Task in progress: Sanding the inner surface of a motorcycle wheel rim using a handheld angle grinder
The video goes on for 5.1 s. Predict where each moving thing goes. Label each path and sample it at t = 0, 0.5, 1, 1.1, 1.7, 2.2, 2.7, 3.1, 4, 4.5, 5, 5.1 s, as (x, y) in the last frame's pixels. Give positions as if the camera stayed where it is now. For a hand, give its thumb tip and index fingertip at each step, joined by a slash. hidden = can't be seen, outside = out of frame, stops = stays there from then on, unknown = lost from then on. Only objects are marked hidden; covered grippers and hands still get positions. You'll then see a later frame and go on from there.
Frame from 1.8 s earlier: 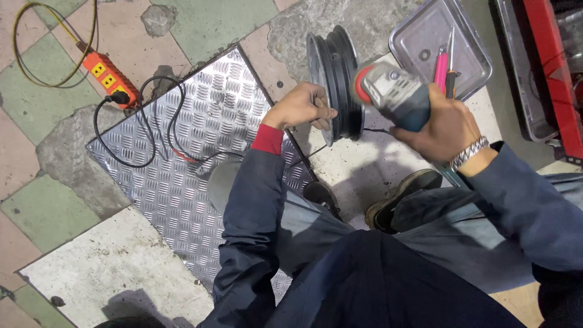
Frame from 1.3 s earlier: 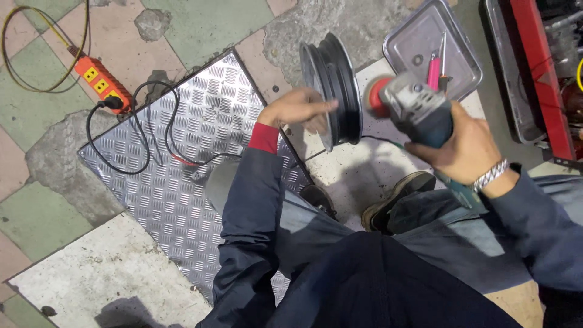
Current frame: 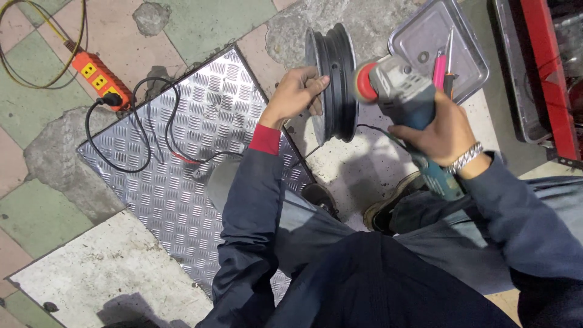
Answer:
black motorcycle wheel rim: (332, 84) (337, 83) (332, 77) (331, 76) (347, 95) (346, 105) (331, 76) (340, 82) (346, 91) (340, 89) (337, 77) (341, 74)
teal angle grinder with red brush: (412, 108) (399, 138) (402, 137) (403, 134) (403, 106) (417, 99) (412, 139) (403, 134) (409, 124) (412, 124) (427, 128) (436, 124)
left hand: (324, 76)/(319, 90) (325, 76)/(321, 88) (317, 55)/(315, 71) (314, 60)/(314, 75) (331, 114)/(325, 122) (334, 107)/(326, 114) (313, 78)/(313, 84) (333, 107)/(329, 114) (336, 122)/(330, 122) (331, 121)/(323, 122) (310, 72)/(301, 86) (313, 80)/(295, 77)
right hand: (392, 133)/(418, 104) (376, 150)/(392, 128) (387, 148)/(393, 133) (388, 146)/(393, 131) (387, 122)/(399, 107) (402, 109)/(415, 99) (400, 156)/(409, 132) (393, 153)/(404, 124) (399, 142)/(406, 121) (398, 142)/(401, 120) (411, 145)/(419, 126) (421, 139)/(426, 120)

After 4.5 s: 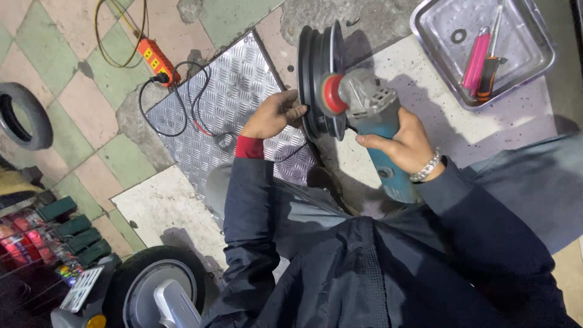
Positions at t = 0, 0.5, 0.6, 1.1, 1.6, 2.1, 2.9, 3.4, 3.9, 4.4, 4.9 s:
black motorcycle wheel rim: (320, 79) (321, 66) (322, 64) (321, 54) (306, 63) (306, 64) (311, 61) (312, 62) (304, 64) stops
teal angle grinder with red brush: (376, 121) (400, 126) (409, 123) (399, 110) (399, 128) (384, 123) (392, 113) (390, 106) (376, 105) (382, 96) (383, 93)
left hand: (308, 110)/(302, 111) (288, 62)/(285, 74) (291, 70)/(273, 67) (300, 101)/(285, 45) (297, 62)/(297, 60) (298, 64)/(299, 65) (307, 65)/(302, 68) (308, 70)/(301, 70) (305, 73)/(307, 73) (312, 78)/(313, 75) (308, 78)/(304, 80)
right hand: (355, 139)/(369, 115) (375, 142)/(395, 123) (386, 138)/(402, 118) (379, 127)/(403, 106) (381, 151)/(407, 117) (369, 147)/(398, 114) (373, 138)/(395, 105) (371, 131)/(389, 107) (358, 131)/(382, 91) (362, 120)/(389, 78) (363, 116)/(387, 84)

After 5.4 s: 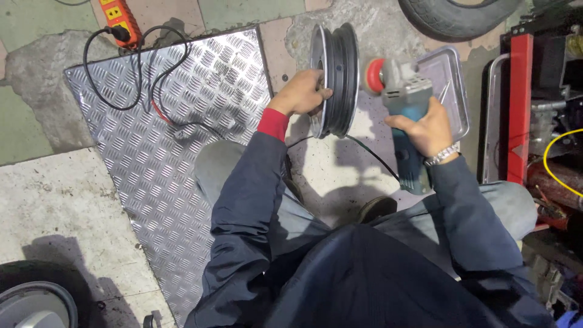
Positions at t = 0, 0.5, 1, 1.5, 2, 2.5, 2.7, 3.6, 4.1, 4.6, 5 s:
black motorcycle wheel rim: (334, 81) (337, 77) (332, 86) (331, 87) (337, 93) (336, 92) (336, 93) (338, 70) (337, 79) (335, 80) (335, 70)
teal angle grinder with red brush: (407, 108) (411, 144) (394, 157) (380, 146) (393, 137) (387, 141) (390, 137) (426, 144) (391, 163) (387, 165) (399, 145)
left hand: (337, 90)/(325, 90) (336, 63)/(328, 71) (326, 76)/(320, 81) (328, 80)/(317, 86) (332, 92)/(321, 98) (326, 86)/(318, 94) (324, 86)/(319, 94) (331, 82)/(326, 83) (326, 64)/(321, 67) (325, 70)/(318, 61) (326, 65)/(317, 61)
right hand: (384, 121)/(408, 106) (391, 154)/(410, 133) (377, 174)/(403, 146) (367, 166)/(390, 141) (374, 156)/(400, 133) (371, 161)/(396, 135) (373, 158)/(398, 133) (404, 152)/(419, 143) (380, 181)/(395, 154) (385, 184)/(394, 157) (397, 169)/(406, 143)

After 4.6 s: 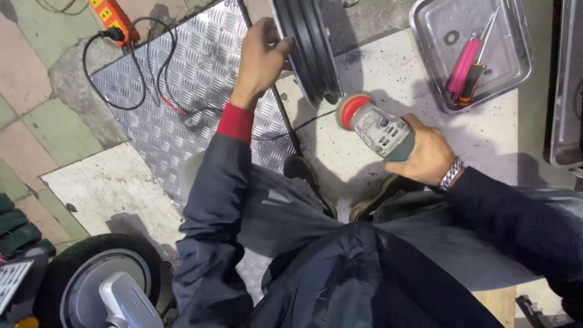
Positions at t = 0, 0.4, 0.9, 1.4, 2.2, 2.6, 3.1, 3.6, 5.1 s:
black motorcycle wheel rim: (307, 46) (302, 34) (304, 51) (305, 49) (301, 50) (304, 52) (302, 52) (300, 55) (307, 58)
teal angle grinder with red brush: (387, 138) (409, 110) (375, 121) (362, 114) (360, 120) (367, 124) (368, 123) (368, 118) (366, 131)
left hand: (291, 37)/(283, 27) (287, 32)/(280, 27) (277, 22)/(278, 29) (278, 24)/(274, 22) (289, 41)/(287, 32) (292, 47)/(289, 42) (290, 48)/(287, 47) (293, 53)/(289, 42) (308, 79)/(305, 70)
right hand: (384, 162)/(397, 128) (405, 140)/(418, 106) (358, 134)/(380, 111) (349, 129)/(371, 103) (348, 134)/(368, 109) (352, 140)/(358, 113) (355, 139)/(354, 121) (355, 137)/(358, 110) (352, 151)/(368, 121)

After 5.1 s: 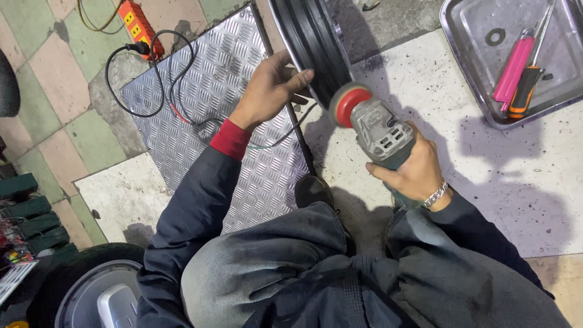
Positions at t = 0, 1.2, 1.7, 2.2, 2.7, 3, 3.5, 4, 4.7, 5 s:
black motorcycle wheel rim: (313, 50) (315, 53) (312, 56) (315, 57) (314, 57) (315, 60) (321, 52) (329, 68) (322, 65) (321, 65)
teal angle grinder with red brush: (387, 142) (391, 138) (385, 141) (404, 141) (402, 144) (409, 146) (426, 153) (412, 160) (409, 154) (414, 148)
left hand: (313, 75)/(312, 66) (314, 82)/(310, 86) (321, 100)/(322, 95) (320, 100)/(315, 101) (322, 104)/(318, 101) (325, 108)/(322, 103) (320, 70)/(319, 62) (330, 89)/(324, 83) (328, 96)/(326, 83) (328, 99)/(327, 85)
right hand: (370, 165)/(391, 130) (378, 161)/(405, 122) (377, 162)/(404, 125) (388, 166)/(410, 137) (381, 165)/(396, 133) (392, 168)/(397, 136) (402, 173)/(433, 133) (394, 178)/(422, 146) (390, 176)/(402, 141) (396, 171)/(397, 140)

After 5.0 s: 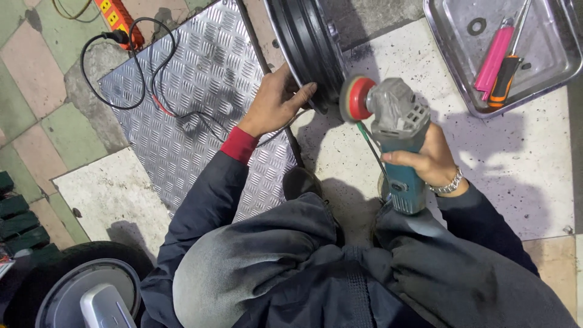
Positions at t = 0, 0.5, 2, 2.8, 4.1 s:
black motorcycle wheel rim: (307, 51) (309, 52) (308, 35) (324, 55) (313, 45)
teal angle grinder with red brush: (400, 136) (402, 135) (413, 119) (436, 115) (409, 135)
left hand: (314, 85)/(313, 72) (316, 86)/(310, 78) (321, 86)/(319, 84) (346, 111)/(337, 111) (299, 33)/(297, 29)
right hand: (383, 158)/(384, 128) (382, 156)/(392, 117) (387, 144)/(408, 107) (401, 134)/(420, 109) (385, 158)/(414, 123)

